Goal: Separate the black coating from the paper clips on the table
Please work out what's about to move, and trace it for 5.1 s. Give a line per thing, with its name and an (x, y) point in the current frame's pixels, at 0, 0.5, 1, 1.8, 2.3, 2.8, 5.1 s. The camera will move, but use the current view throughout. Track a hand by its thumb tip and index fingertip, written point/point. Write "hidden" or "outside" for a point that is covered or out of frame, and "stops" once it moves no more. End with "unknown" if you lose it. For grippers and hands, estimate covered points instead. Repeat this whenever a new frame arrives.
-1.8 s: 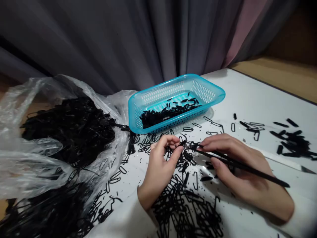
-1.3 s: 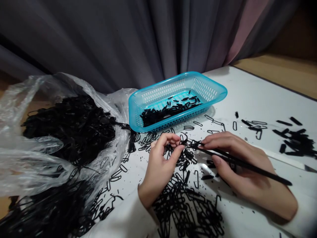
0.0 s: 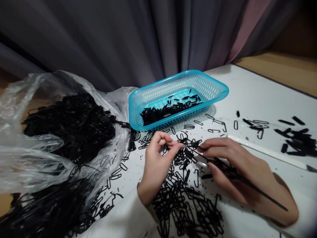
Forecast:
black tweezers: (235, 176) (233, 176) (232, 177) (231, 178) (230, 188) (238, 174) (233, 179)
black coated paper clip: (183, 142) (184, 143) (186, 145) (187, 141) (178, 136) (182, 139) (184, 140)
left hand: (181, 143)/(171, 143) (183, 145)/(172, 145) (185, 146)/(175, 145) (182, 143)/(185, 148) (176, 139)/(176, 148) (179, 142)/(177, 145) (180, 142)/(179, 148)
right hand: (212, 164)/(203, 158) (211, 166)/(203, 160) (210, 165)/(201, 159) (206, 165)/(198, 155) (208, 173)/(195, 159) (213, 165)/(203, 154) (222, 171)/(198, 159)

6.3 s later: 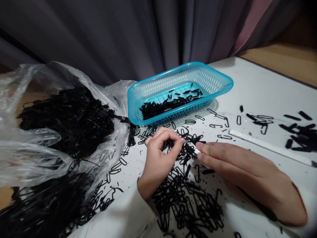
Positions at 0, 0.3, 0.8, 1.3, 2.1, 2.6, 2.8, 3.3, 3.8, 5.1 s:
black tweezers: (239, 188) (237, 190) (240, 175) (240, 181) (239, 192) (242, 172) (239, 164) (236, 139) (240, 116) (227, 125)
black coated paper clip: hidden hidden hidden hidden hidden hidden hidden hidden (197, 138) (189, 129)
left hand: (182, 139)/(181, 145) (181, 139)/(181, 145) (180, 138)/(179, 145) (181, 138)/(180, 144) (182, 139)/(181, 146) (179, 137)/(178, 144) (180, 137)/(179, 142) (153, 118)/(154, 109) (198, 141)/(198, 137) (184, 127)/(186, 132)
right hand: (224, 169)/(194, 161) (226, 171)/(194, 161) (223, 166)/(202, 153) unknown

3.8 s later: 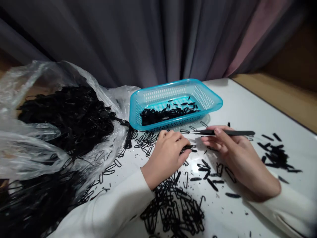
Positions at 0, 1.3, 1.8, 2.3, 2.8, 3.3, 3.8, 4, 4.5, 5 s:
black tweezers: (224, 133) (213, 139) (208, 140) (213, 143) (217, 149) (216, 156) (216, 156) (216, 156) (213, 157) (214, 154)
black coated paper clip: (189, 147) (183, 138) (181, 137) (181, 137) (182, 135) (180, 135) (182, 136) (183, 136) (180, 135) (180, 135)
left hand: (190, 150)/(190, 146) (178, 136)/(180, 141) (178, 134)/(179, 139) (177, 136)/(178, 139) (179, 136)/(178, 138) (177, 137)/(177, 139) (179, 137)/(178, 139) (179, 137)/(179, 139) (176, 137)/(176, 138) (177, 138)/(176, 138)
right hand: (214, 129)/(207, 130) (196, 138)/(194, 137) (195, 138)/(194, 139) (194, 139)/(190, 135) (193, 139)/(190, 142) (194, 145)/(190, 148) (194, 145)/(190, 149) (192, 145)/(189, 149) (194, 147)/(191, 142) (196, 148)/(191, 142)

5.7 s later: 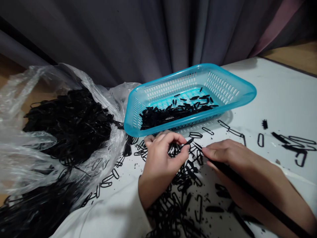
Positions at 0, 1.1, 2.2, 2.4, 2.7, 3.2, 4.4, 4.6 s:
black tweezers: (251, 189) (250, 191) (246, 192) (246, 192) (244, 192) (246, 191) (248, 184) (248, 185)
left hand: (185, 145)/(185, 145) (186, 146)/(186, 146) (185, 145)/(186, 145) (185, 145)/(186, 146) (186, 145)/(187, 145) (187, 147)/(188, 147) (178, 137)/(177, 142) (187, 152)/(184, 150)
right hand: (216, 170)/(202, 159) (218, 167)/(201, 160) (218, 174)/(204, 170) (218, 173)/(205, 169) (219, 174)/(206, 170) (223, 172)/(203, 163) (224, 164)/(207, 156) (224, 166)/(207, 158)

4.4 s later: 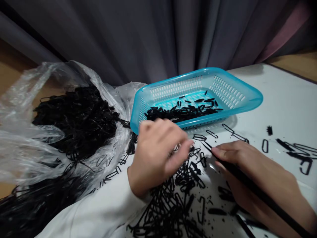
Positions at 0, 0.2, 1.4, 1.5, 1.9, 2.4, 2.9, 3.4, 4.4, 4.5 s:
black tweezers: (254, 188) (253, 189) (254, 193) (254, 193) (256, 190) (253, 192) (248, 201) (250, 196) (252, 198) (253, 199)
black coated paper clip: hidden (192, 150) (195, 148) (195, 148) (196, 146) (197, 147) (192, 142) (199, 147) (196, 146) (196, 146)
left hand: (185, 138)/(183, 143) (191, 153)/(188, 151) (189, 146)/(189, 149) (189, 146)/(189, 149) (192, 148)/(191, 149) (194, 149)/(192, 151) (190, 143)/(189, 146) (195, 147)/(193, 149) (192, 147)/(190, 146) (192, 147)/(190, 146)
right hand: (229, 167)/(212, 158) (228, 169)/(212, 160) (215, 169)/(208, 168) (215, 168)/(208, 168) (221, 167)/(212, 166) (219, 171)/(208, 166) (219, 175)/(208, 171) (217, 174)/(207, 167) stops

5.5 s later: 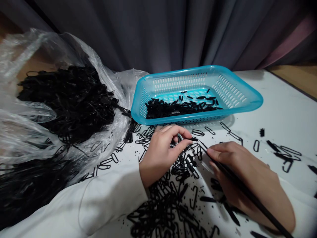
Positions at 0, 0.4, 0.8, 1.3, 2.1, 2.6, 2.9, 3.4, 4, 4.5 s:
black tweezers: (244, 188) (242, 189) (241, 188) (242, 188) (252, 188) (255, 190) (256, 191) (255, 188) (249, 188) (246, 188)
black coated paper clip: (194, 139) (194, 140) (195, 140) (196, 139) (198, 141) (200, 142) (200, 143) (196, 139) stops
left hand: (190, 140)/(190, 139) (192, 141)/(191, 139) (193, 140)/(191, 138) (195, 140)/(192, 138) (197, 140)/(195, 140) (198, 142)/(197, 143) (199, 144)/(197, 146) (196, 140)/(191, 136) (196, 141)/(191, 138) (196, 142)/(190, 141)
right hand: (216, 166)/(207, 158) (215, 167)/(205, 160) (217, 167)/(206, 161) (219, 168)/(204, 160) (226, 165)/(211, 160) (228, 167)/(215, 162) (230, 168)/(217, 159) (228, 164)/(217, 162) (224, 167)/(211, 161) (220, 168)/(209, 161)

